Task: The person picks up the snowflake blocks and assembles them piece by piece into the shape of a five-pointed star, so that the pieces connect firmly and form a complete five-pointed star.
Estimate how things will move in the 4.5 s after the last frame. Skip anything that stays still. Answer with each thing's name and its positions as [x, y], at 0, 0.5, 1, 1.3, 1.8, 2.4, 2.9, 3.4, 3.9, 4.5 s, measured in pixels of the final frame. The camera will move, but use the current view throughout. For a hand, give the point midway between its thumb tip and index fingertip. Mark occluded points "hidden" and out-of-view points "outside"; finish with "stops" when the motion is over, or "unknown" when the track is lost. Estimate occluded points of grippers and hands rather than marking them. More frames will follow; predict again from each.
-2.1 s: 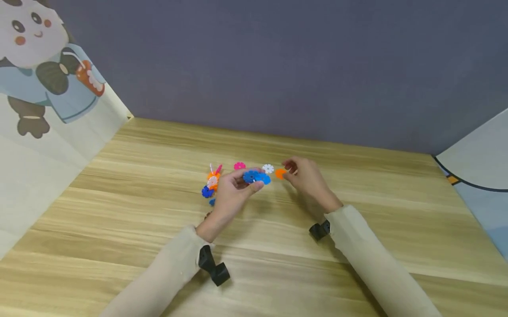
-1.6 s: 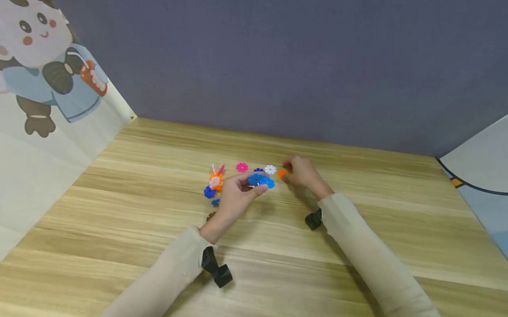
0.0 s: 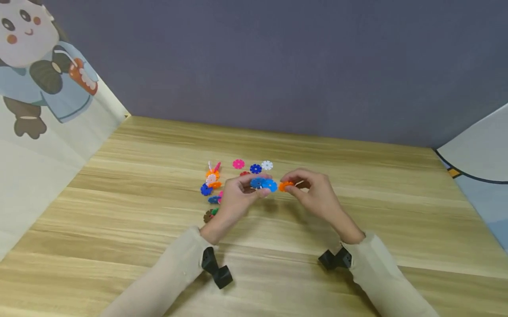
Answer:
light blue and white snowflake block cluster: [264, 184] [265, 185] [266, 192] [266, 187] [263, 182] [256, 185] [241, 173] [230, 164] [227, 163] [231, 167]
orange snowflake block: [285, 186] [285, 186] [284, 189] [284, 187] [281, 188] [274, 191] [261, 178] [248, 169] [245, 168] [249, 174]
brown, green and pink snowflake block cluster: [210, 215] [210, 215] [210, 215] [210, 215] [210, 215] [210, 215] [210, 215] [210, 215] [210, 222] [241, 222]
left hand: [272, 184] [274, 185] [276, 192] [276, 188] [274, 183] [272, 188] [259, 177] [245, 168] [243, 167] [245, 173]
right hand: [286, 186] [285, 188] [284, 192] [285, 190] [288, 189] [281, 192] [274, 195] [237, 208] [220, 216] [254, 219]

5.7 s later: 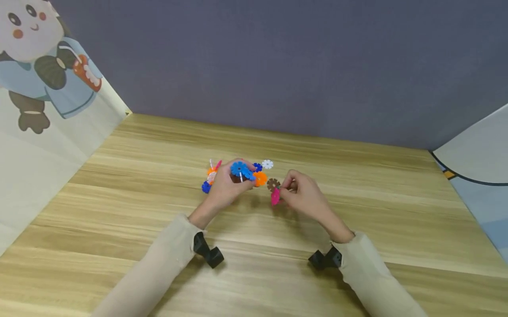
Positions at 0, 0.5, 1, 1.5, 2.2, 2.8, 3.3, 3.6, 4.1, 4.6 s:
light blue and white snowflake block cluster: [242, 171] [248, 176] [245, 178] [245, 180] [247, 182] [257, 192] [265, 207] [264, 208] [273, 210] [270, 205]
orange snowflake block: [260, 179] [265, 183] [263, 183] [264, 183] [265, 184] [273, 189] [270, 197] [274, 198] stops
brown, green and pink snowflake block cluster: [275, 189] [281, 170] [282, 177] [281, 179] [284, 179] [286, 182] [278, 192] [278, 192] [274, 194] [269, 190]
left hand: [257, 177] [262, 182] [262, 182] [262, 183] [265, 184] [272, 187] [273, 190] [272, 191] [279, 193] [274, 189]
right hand: [284, 193] [289, 174] [281, 179] [280, 181] [280, 182] [282, 183] [277, 190] stops

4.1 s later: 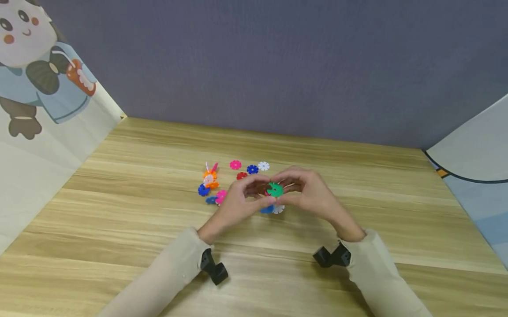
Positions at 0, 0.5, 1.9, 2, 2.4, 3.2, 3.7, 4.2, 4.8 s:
light blue and white snowflake block cluster: [271, 209] [268, 204] [262, 206] [262, 206] [263, 206] [262, 206] [262, 206] [264, 200] [271, 203]
brown, green and pink snowflake block cluster: [270, 189] [264, 186] [259, 184] [259, 184] [260, 185] [260, 185] [260, 186] [261, 180] [264, 186]
white snowflake block: [263, 166] [263, 166] [264, 165] [264, 166] [271, 172] [284, 185] [281, 187] [280, 179] [277, 182]
left hand: [276, 191] [272, 187] [268, 186] [268, 185] [269, 186] [269, 186] [269, 186] [272, 180] [272, 187]
right hand: [276, 192] [274, 189] [265, 165] [266, 166] [274, 174] [289, 185] [285, 188] [283, 181] [282, 187]

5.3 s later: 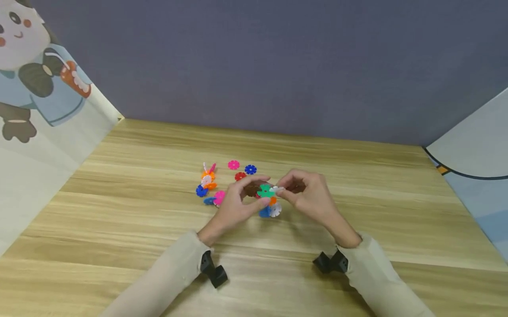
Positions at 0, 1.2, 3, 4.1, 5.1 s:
light blue and white snowflake block cluster: [269, 211] [260, 216] [243, 213] [247, 234] [253, 247]
orange snowflake block: [272, 201] [262, 208] [243, 204] [245, 218] [249, 227]
brown, green and pink snowflake block cluster: [260, 190] [246, 197] [230, 190] [234, 203] [239, 210]
white snowflake block: [275, 189] [263, 197] [248, 189] [251, 202] [253, 208]
blue, pink and white snowflake block cluster: [216, 199] [216, 199] hidden [273, 190] [268, 210]
left hand: [274, 190] [265, 201] [248, 193] [253, 205] [255, 212]
right hand: [280, 192] [267, 180] unknown

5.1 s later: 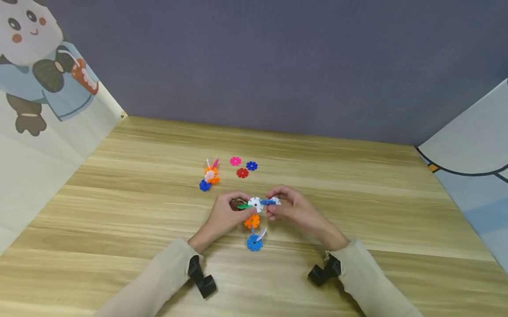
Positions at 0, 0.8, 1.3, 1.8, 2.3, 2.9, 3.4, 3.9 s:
light blue and white snowflake block cluster: [255, 241] [249, 219] [257, 207] [256, 210] [259, 213] [256, 211] [262, 205] [265, 199]
orange snowflake block: [252, 222] [247, 202] [254, 190] [257, 195] [258, 198] [258, 198] [261, 195] [262, 189]
brown, green and pink snowflake block cluster: [241, 206] [235, 186] [243, 175] [248, 180] [248, 182] [249, 183] [250, 181] [250, 177]
white snowflake block: [256, 204] [250, 185] [258, 173] [261, 179] [262, 180] [262, 182] [264, 179] [263, 174]
blue, pink and white snowflake block cluster: [271, 203] [271, 176] [279, 165] [278, 168] [278, 170] [278, 171] [279, 167] [277, 162]
left hand: [257, 208] [252, 188] [259, 176] [263, 182] [264, 184] [264, 185] [268, 183] [267, 178]
right hand: [270, 206] [273, 180] [283, 166] [279, 171] [276, 175] [277, 177] [278, 172] [276, 168]

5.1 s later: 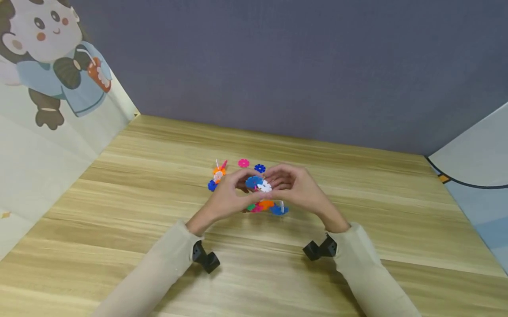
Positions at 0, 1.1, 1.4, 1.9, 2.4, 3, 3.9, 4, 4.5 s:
light blue and white snowflake block cluster: hidden [255, 228] [256, 228] [253, 214] [255, 197] [258, 201] [258, 206] stops
orange snowflake block: hidden [243, 222] [244, 221] [241, 208] [245, 192] [247, 197] [247, 202] stops
brown, green and pink snowflake block cluster: hidden [229, 221] [229, 221] [228, 208] [233, 194] [235, 198] [234, 202] stops
white snowflake block: hidden [237, 214] [238, 213] [236, 201] [239, 196] [242, 190] [241, 195] stops
blue, pink and white snowflake block cluster: hidden [235, 201] [236, 199] [234, 188] [238, 176] [239, 179] [237, 183] stops
orange, white, pink and navy snowflake block cluster: [218, 175] [218, 175] [224, 177] [259, 191] [269, 196] [277, 201] [273, 205] stops
dark blue snowflake block: [260, 168] [260, 168] [260, 168] [260, 168] [260, 168] [260, 168] [257, 171] [260, 171] [279, 192]
red snowflake block: hidden hidden hidden [266, 187] [277, 193] [282, 201] stops

